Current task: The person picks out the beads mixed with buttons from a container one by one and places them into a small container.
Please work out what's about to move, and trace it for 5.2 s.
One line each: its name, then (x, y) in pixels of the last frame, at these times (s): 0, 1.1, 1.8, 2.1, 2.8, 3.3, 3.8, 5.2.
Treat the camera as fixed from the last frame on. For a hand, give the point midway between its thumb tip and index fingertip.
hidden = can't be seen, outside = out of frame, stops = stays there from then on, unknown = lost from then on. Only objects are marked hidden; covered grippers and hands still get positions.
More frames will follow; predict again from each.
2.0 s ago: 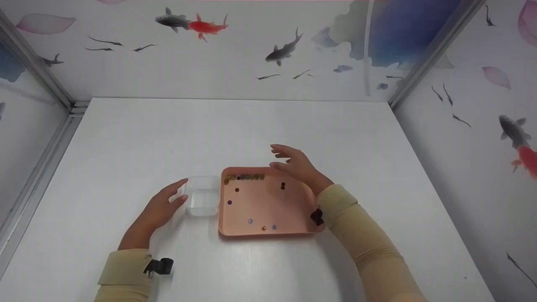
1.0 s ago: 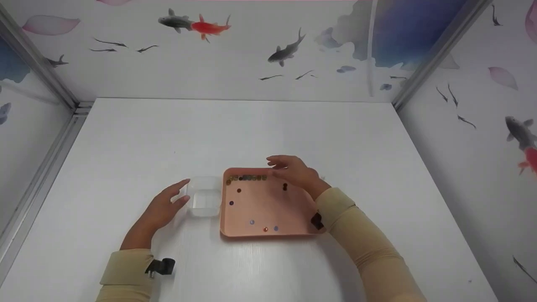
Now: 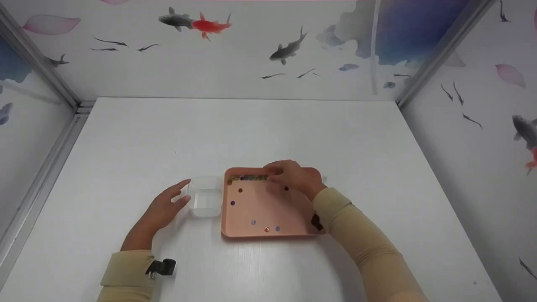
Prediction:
green glass bead: (265, 177) (265, 177) (265, 177) (264, 177) (262, 177) (260, 177) (257, 175) (230, 169)
right hand: (270, 176) (269, 179) (268, 179) (266, 180) (265, 180) (264, 177) (260, 174) (234, 169)

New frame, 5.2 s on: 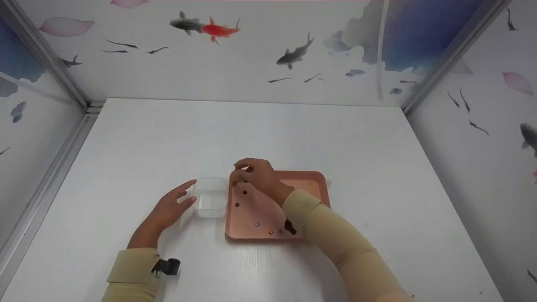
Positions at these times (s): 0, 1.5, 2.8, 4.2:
green glass bead: (236, 171) (211, 185) (208, 192) (203, 193)
right hand: (239, 171) (216, 185) (212, 193) (207, 189)

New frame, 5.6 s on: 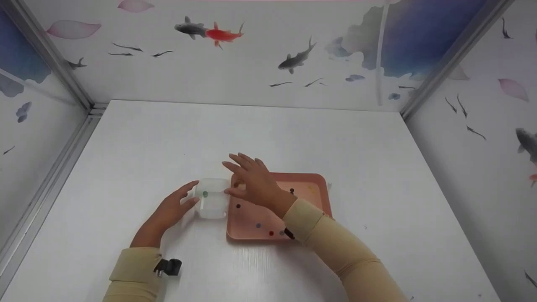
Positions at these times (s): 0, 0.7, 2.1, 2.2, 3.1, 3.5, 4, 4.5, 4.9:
right hand: (229, 178) (245, 169) (264, 163) (264, 164) (268, 167) (269, 168) (269, 172) (267, 175) (267, 178)

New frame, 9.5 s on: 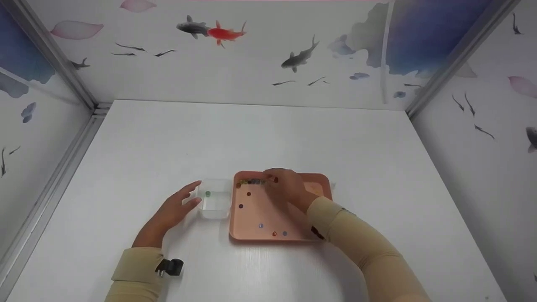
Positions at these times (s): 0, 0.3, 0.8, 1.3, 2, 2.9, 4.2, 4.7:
pale glass bead: (266, 179) (267, 178) (266, 176) (267, 171) (265, 168) (258, 166) (238, 171) (229, 176)
right hand: (269, 178) (269, 178) (270, 175) (270, 169) (267, 165) (261, 164) (241, 168) (232, 174)

